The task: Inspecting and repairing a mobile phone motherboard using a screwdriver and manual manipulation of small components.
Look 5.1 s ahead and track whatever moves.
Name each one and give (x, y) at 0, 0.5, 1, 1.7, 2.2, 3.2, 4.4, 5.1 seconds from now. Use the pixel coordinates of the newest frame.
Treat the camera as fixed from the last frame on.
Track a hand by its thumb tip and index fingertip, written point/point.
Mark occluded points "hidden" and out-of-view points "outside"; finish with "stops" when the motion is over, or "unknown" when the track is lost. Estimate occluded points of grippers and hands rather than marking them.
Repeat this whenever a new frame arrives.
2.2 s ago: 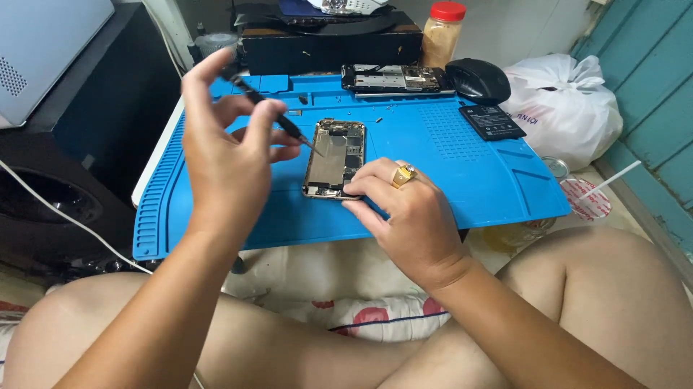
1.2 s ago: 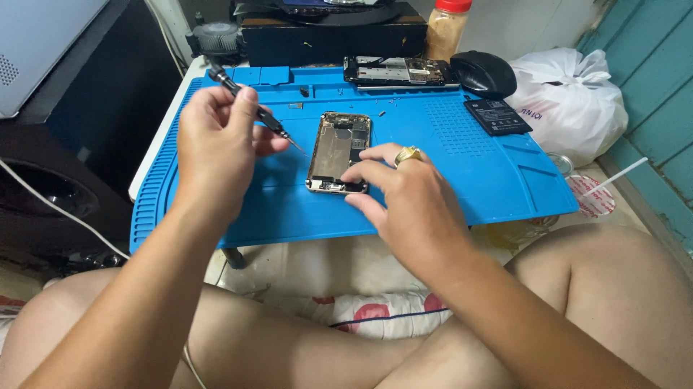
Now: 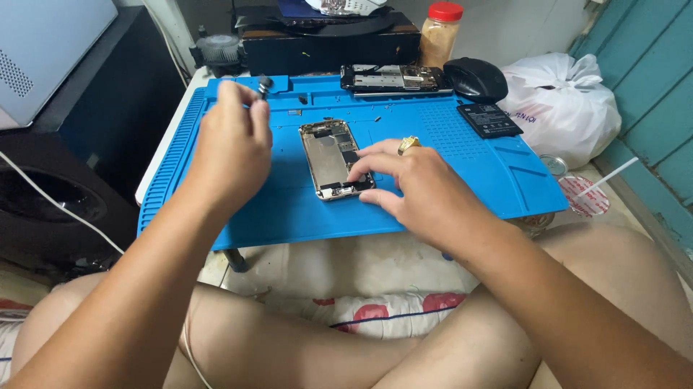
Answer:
black precision screwdriver: (262, 93) (306, 151) (322, 161) (323, 165) (321, 164) (234, 122) (334, 137) (334, 137)
opened gold phone chassis: (336, 159) (340, 159) (341, 160) (342, 160) (340, 161) (340, 160) (345, 170) (344, 169)
left hand: (261, 102)/(260, 110) (322, 168)/(299, 190) (331, 181)/(317, 192) (333, 183)/(322, 189) (332, 177)/(322, 181) (236, 107)/(236, 105) (335, 120)/(334, 120) (338, 120)/(334, 120)
right hand: (362, 197)/(352, 185) (361, 188)/(361, 183) (365, 179)/(373, 178) (372, 171)/(376, 172) (369, 179)/(377, 179) (370, 175)/(373, 175) (368, 169)/(376, 178) (373, 169)/(379, 180)

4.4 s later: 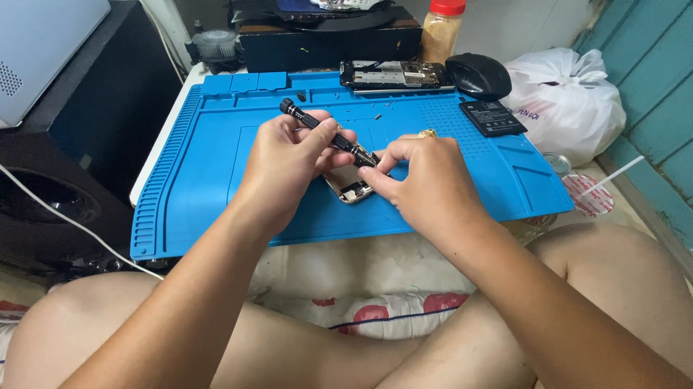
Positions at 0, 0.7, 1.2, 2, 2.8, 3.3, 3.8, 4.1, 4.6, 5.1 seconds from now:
black precision screwdriver: (334, 137) (333, 137) (334, 137) (333, 136) (341, 112) (348, 118) (358, 127) (362, 136) (362, 130) (359, 131)
left hand: (334, 119)/(333, 119) (337, 119)/(333, 119) (337, 120)/(333, 117) (333, 122)/(333, 115) (345, 115)/(325, 41) (353, 121)/(345, 57) (379, 105)/(361, 84) (363, 97)/(394, 100) (373, 108)/(380, 111) (368, 112)/(382, 110)
right hand: (369, 170)/(377, 179) (373, 170)/(379, 181) (373, 170)/(382, 180) (370, 176)/(382, 177) (354, 198)/(375, 179) stops

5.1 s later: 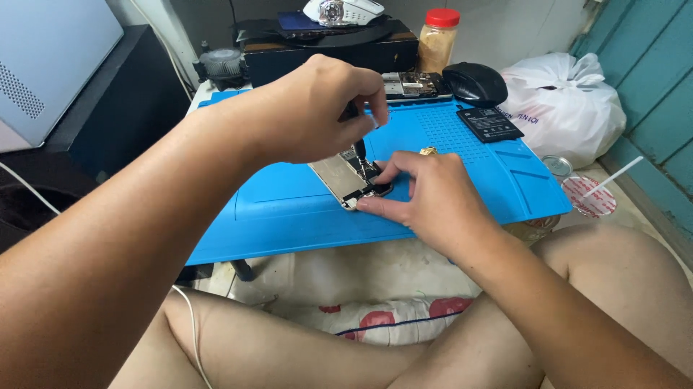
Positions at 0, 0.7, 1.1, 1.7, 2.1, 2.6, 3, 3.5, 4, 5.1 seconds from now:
black precision screwdriver: (357, 140) (359, 142) (355, 137) (355, 141) (359, 141) (362, 143) (363, 145) (338, 134) (260, 223) (245, 135)
left hand: (365, 122)/(378, 120) (349, 123)/(385, 122) (367, 119)/(369, 120) (350, 118)/(381, 118) (373, 107)/(380, 113) (374, 116)/(388, 106) (366, 105)/(404, 98) (321, 106)/(349, 65) (254, 157)/(266, 160) (255, 126)/(255, 102)
right hand: (357, 206)/(380, 187) (363, 207)/(373, 185) (368, 214)/(374, 183) (367, 210)/(370, 176) (367, 210)/(370, 176) (367, 211)/(370, 177) (365, 210)/(370, 177) (367, 207)/(372, 177) (360, 212)/(364, 203) (342, 210)/(350, 183)

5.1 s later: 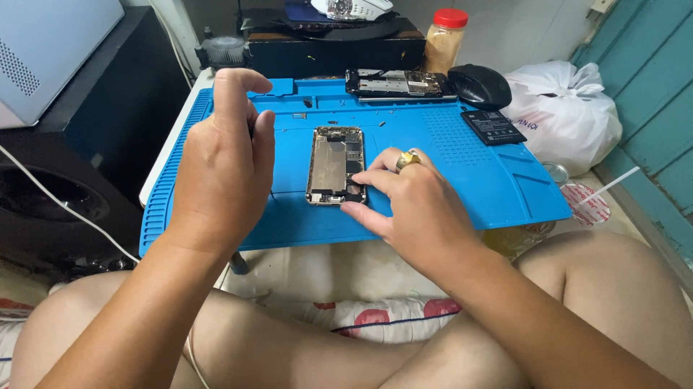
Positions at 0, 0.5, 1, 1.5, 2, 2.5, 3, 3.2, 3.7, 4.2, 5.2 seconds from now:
black precision screwdriver: (252, 125) (254, 127) (251, 126) (250, 125) (201, 103) (242, 93) (240, 94) (253, 92) (303, 120) stops
left hand: (263, 117)/(264, 92) (266, 118)/(266, 92) (264, 118)/(264, 94) (266, 121)/(260, 91) (210, 94)/(181, 78) (247, 87)/(220, 60) (245, 86)/(216, 56) (251, 76)/(220, 62) (298, 105)/(272, 92) (303, 107)/(277, 92) (307, 106)/(283, 90)
right hand: (346, 206)/(354, 180) (346, 210)/(359, 180) (349, 211)/(357, 180) (356, 208)/(359, 182) (355, 176)/(352, 166) (375, 135)/(361, 136) (373, 131)/(362, 132) (365, 133)/(361, 128) (356, 149)/(357, 130) (358, 150)/(359, 140) (353, 157)/(358, 140)

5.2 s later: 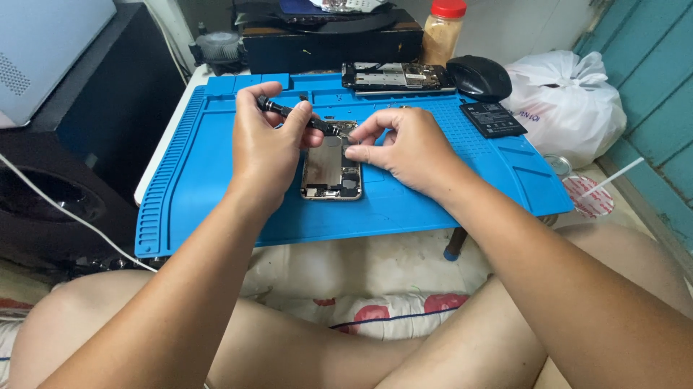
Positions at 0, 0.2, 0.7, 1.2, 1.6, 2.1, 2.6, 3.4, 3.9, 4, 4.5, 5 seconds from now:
black precision screwdriver: (301, 117) (298, 112) (335, 111) (341, 108) (337, 105) (312, 103) (316, 110) (314, 110) (322, 107) (325, 110) (327, 112) (336, 111)
left hand: (300, 101)/(276, 85) (297, 92)/(275, 74) (348, 109)/(347, 60) (355, 113)/(356, 65) (347, 105)/(350, 59) (307, 80)/(292, 49) (310, 86)/(297, 52) (308, 84)/(291, 57) (317, 84)/(305, 49) (320, 84)/(308, 47) (333, 97)/(326, 50) (347, 106)/(345, 58)
right hand: (349, 153)/(354, 135) (352, 153)/(345, 127) (356, 151)/(349, 136) (360, 151)/(351, 138) (358, 148)/(350, 145) (348, 154)/(347, 148) (347, 152)/(358, 155) (347, 154)/(361, 153) (347, 155)/(362, 154) (347, 155)/(362, 154) (355, 153)/(351, 136) (357, 154)/(353, 136)

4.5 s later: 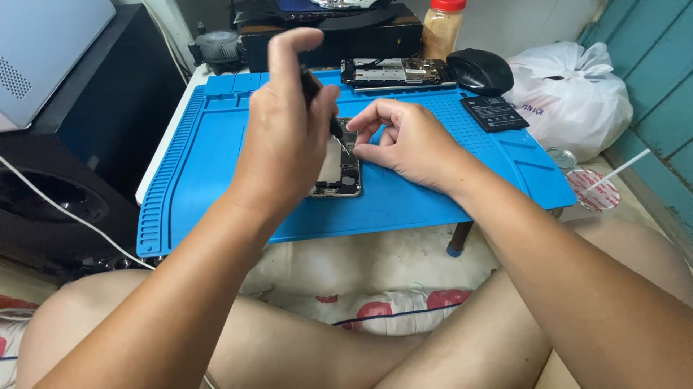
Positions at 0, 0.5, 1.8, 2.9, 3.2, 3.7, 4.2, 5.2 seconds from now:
black precision screwdriver: (323, 108) (332, 107) (337, 100) (341, 101) (346, 104) (357, 137) (359, 150) hidden
opened gold phone chassis: (334, 159) (340, 161) (343, 162) (346, 165) (338, 167) (332, 162) (333, 167) (333, 180)
left hand: (328, 94)/(321, 47) (342, 102)/(340, 54) (348, 103)/(353, 55) (350, 106)/(360, 61) (356, 108)/(366, 69) (367, 85)/(372, 103) (372, 91)/(379, 102) (371, 110)/(387, 92)
right hand: (353, 150)/(349, 133) (356, 150)/(352, 132) (354, 151)/(355, 134) (355, 150)/(357, 137) (358, 152)/(361, 141) (364, 153)/(366, 143) (367, 151)/(365, 144) (354, 152)/(384, 144)

